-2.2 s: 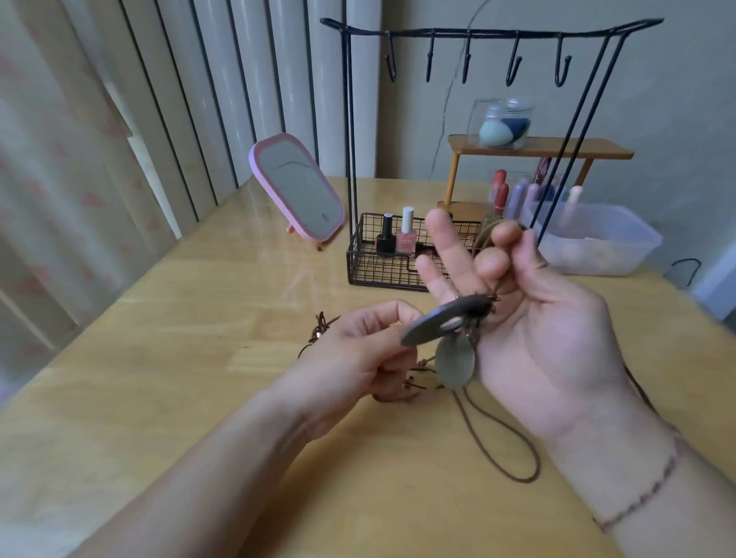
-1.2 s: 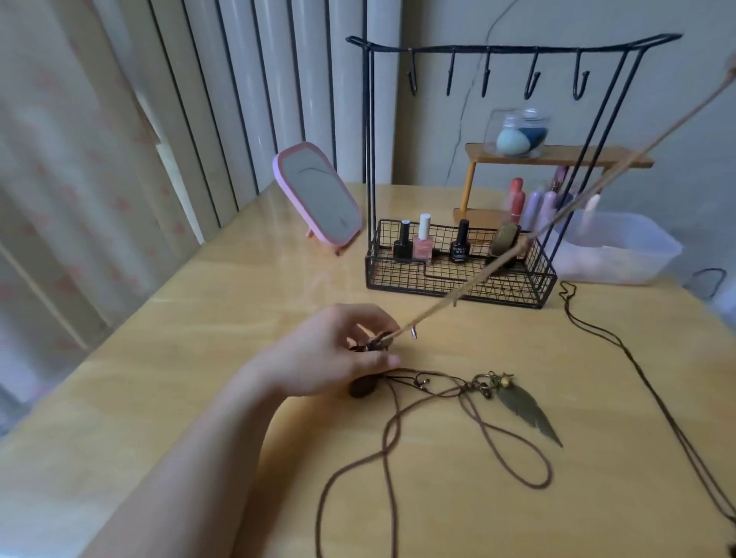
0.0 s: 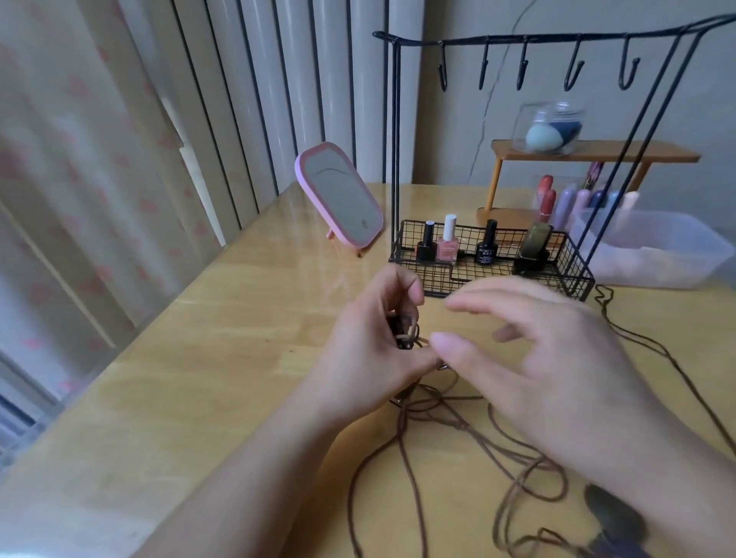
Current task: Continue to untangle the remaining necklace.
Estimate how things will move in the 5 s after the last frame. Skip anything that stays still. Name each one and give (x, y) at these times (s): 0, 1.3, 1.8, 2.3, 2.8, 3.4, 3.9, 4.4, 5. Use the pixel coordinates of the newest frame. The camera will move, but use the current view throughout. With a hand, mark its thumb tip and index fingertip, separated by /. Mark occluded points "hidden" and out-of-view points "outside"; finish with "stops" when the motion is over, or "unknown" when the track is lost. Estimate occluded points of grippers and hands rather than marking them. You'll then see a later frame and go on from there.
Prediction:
tangled bunch of cord necklaces with charms: hidden (423, 357) (432, 376) (445, 371) (435, 358) (435, 363) (451, 349) (467, 347) (470, 349)

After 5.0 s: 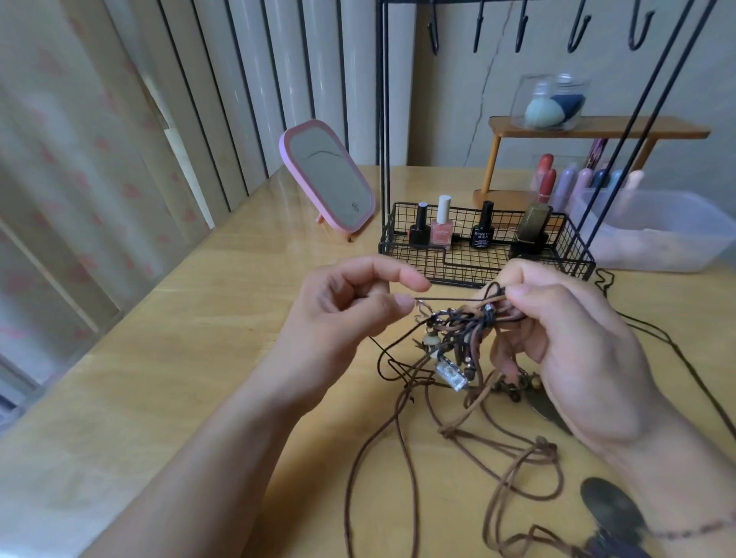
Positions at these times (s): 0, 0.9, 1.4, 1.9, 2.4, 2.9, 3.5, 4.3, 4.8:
tangled bunch of cord necklaces with charms: (460, 338) (470, 339) (428, 358) (415, 362) (457, 353) (461, 356) (441, 346) (441, 356) (450, 341)
left hand: (415, 298)/(428, 287) (430, 301)/(431, 319) (399, 256)/(397, 279) (374, 252)/(376, 279) (441, 310)/(443, 325) (451, 343)/(449, 349) (422, 302)/(413, 290) (425, 320)/(418, 335) (419, 298)/(390, 331)
right hand: (506, 292)/(506, 331) (524, 282)/(514, 314) (429, 322)/(418, 312) (424, 330)/(417, 336) (459, 314)/(448, 306) (453, 316)/(444, 292) (483, 340)/(466, 308) (463, 326)/(456, 326) (532, 262)/(506, 269)

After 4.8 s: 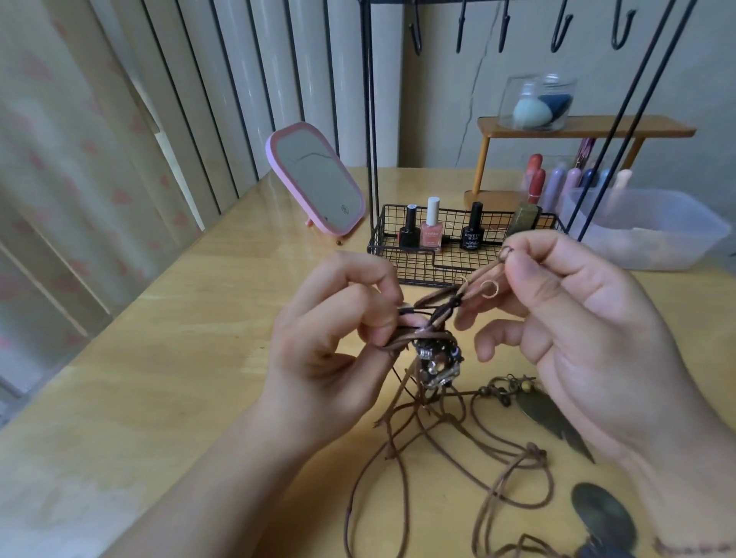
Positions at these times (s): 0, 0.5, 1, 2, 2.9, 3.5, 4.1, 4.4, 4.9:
tangled bunch of cord necklaces with charms: (435, 347) (433, 353) (434, 364) (432, 386) (421, 387) (386, 341) (378, 334) (376, 336) (385, 332)
left hand: (403, 303)/(374, 337) (431, 317)/(418, 340) (425, 322)/(429, 353) (435, 332)/(433, 369) (421, 344)/(408, 371) (382, 315)/(376, 332) (366, 296)/(375, 317) (378, 292)/(377, 313) (397, 289)/(392, 308)
right hand: (515, 265)/(490, 272) (517, 260)/(498, 269) (492, 290)/(485, 284) (471, 363)/(456, 369) (455, 344)/(453, 382) (404, 365)/(428, 380) (389, 379)/(416, 367) (439, 359)/(453, 370) (418, 338)/(428, 345)

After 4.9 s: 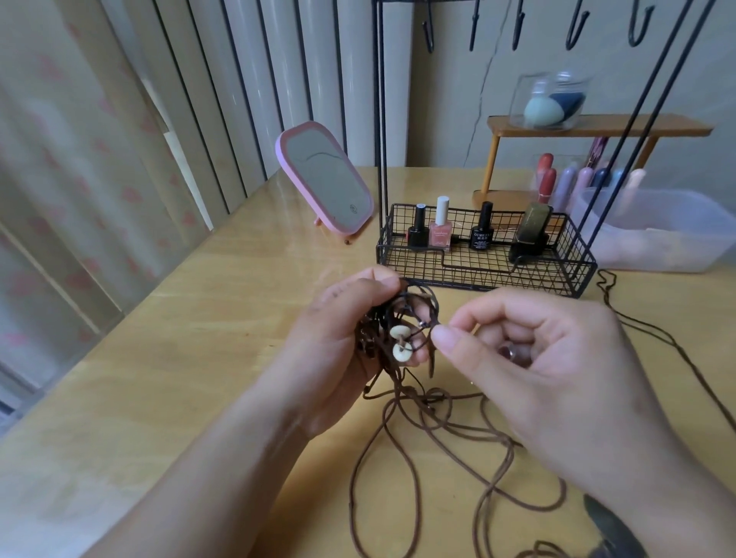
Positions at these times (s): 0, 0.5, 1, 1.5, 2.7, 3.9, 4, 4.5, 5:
tangled bunch of cord necklaces with charms: (397, 331) (409, 340) (405, 337) (415, 353) (436, 364) (439, 357) (436, 358) (432, 361) (424, 363)
left hand: (409, 289)/(403, 308) (413, 313)/(415, 314) (411, 302)/(403, 304) (430, 319)/(420, 319) (450, 335)/(454, 308) (461, 337)/(461, 338) (454, 334)/(453, 325) (445, 332)/(453, 310) (431, 327)/(440, 291)
right hand: (431, 338)/(441, 346) (441, 343)/(465, 378) (411, 354)/(421, 356) (446, 315)/(430, 321) (497, 287)/(482, 300) (500, 279)/(492, 287) (495, 281)/(487, 292) (488, 290)/(479, 303) (503, 285)/(452, 284)

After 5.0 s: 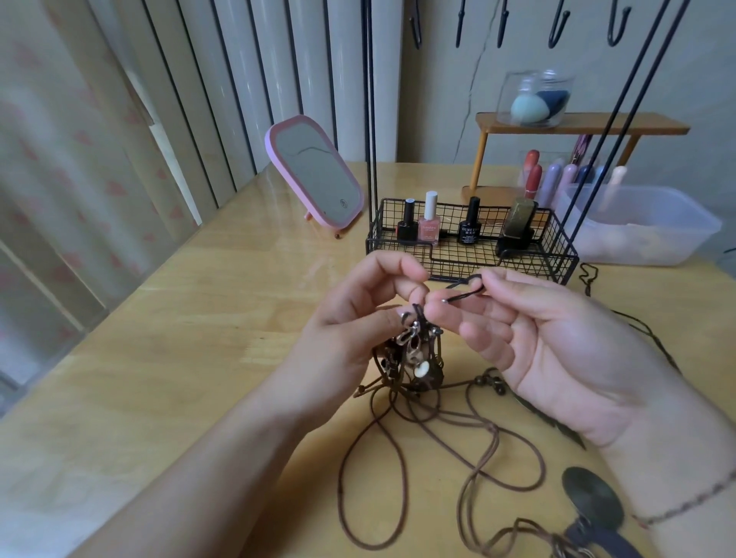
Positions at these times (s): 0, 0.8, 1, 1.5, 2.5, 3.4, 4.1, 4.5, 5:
tangled bunch of cord necklaces with charms: (411, 351) (410, 353) (416, 352) (428, 362) (420, 373) (418, 355) (409, 344) (403, 341) (410, 345)
left hand: (417, 316)/(426, 282) (415, 312)/(432, 297) (418, 309)/(430, 291) (428, 325)/(442, 311) (430, 348)/(424, 367) (419, 319)/(415, 334) (396, 304)/(393, 321) (394, 294)/(404, 308) (412, 296)/(418, 316)
right hand: (485, 275)/(437, 275) (441, 311)/(446, 284) (453, 305)/(457, 286) (460, 304)/(466, 288) (524, 287)/(519, 278) (436, 330)/(428, 336) (498, 292)/(497, 342) (467, 331)/(454, 316) (449, 324)/(467, 305)

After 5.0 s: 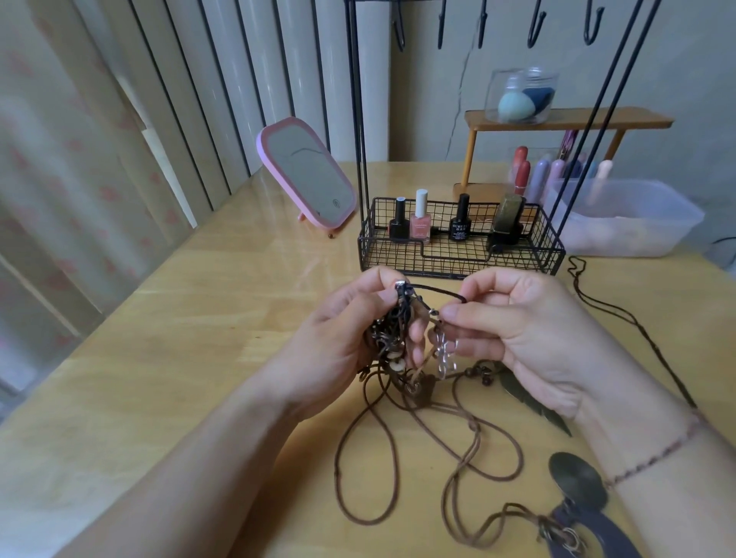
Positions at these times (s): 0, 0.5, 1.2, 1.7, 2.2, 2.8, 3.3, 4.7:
tangled bunch of cord necklaces with charms: (400, 339) (398, 338) (394, 337) (393, 336) (388, 333) (398, 352) (386, 346) (361, 359)
left hand: (400, 292)/(407, 311) (398, 290)/(407, 306) (406, 329)/(419, 309) (420, 330)/(422, 309) (421, 323)/(413, 316) (416, 311)/(410, 321) (393, 297)/(390, 303) (363, 311)/(351, 309)
right hand: (437, 318)/(455, 299) (440, 313)/(441, 296) (491, 304)/(478, 316) (419, 317)/(420, 319) (435, 309)/(427, 307) (416, 321)/(411, 308) (433, 325)/(439, 324) (420, 332)/(401, 318)

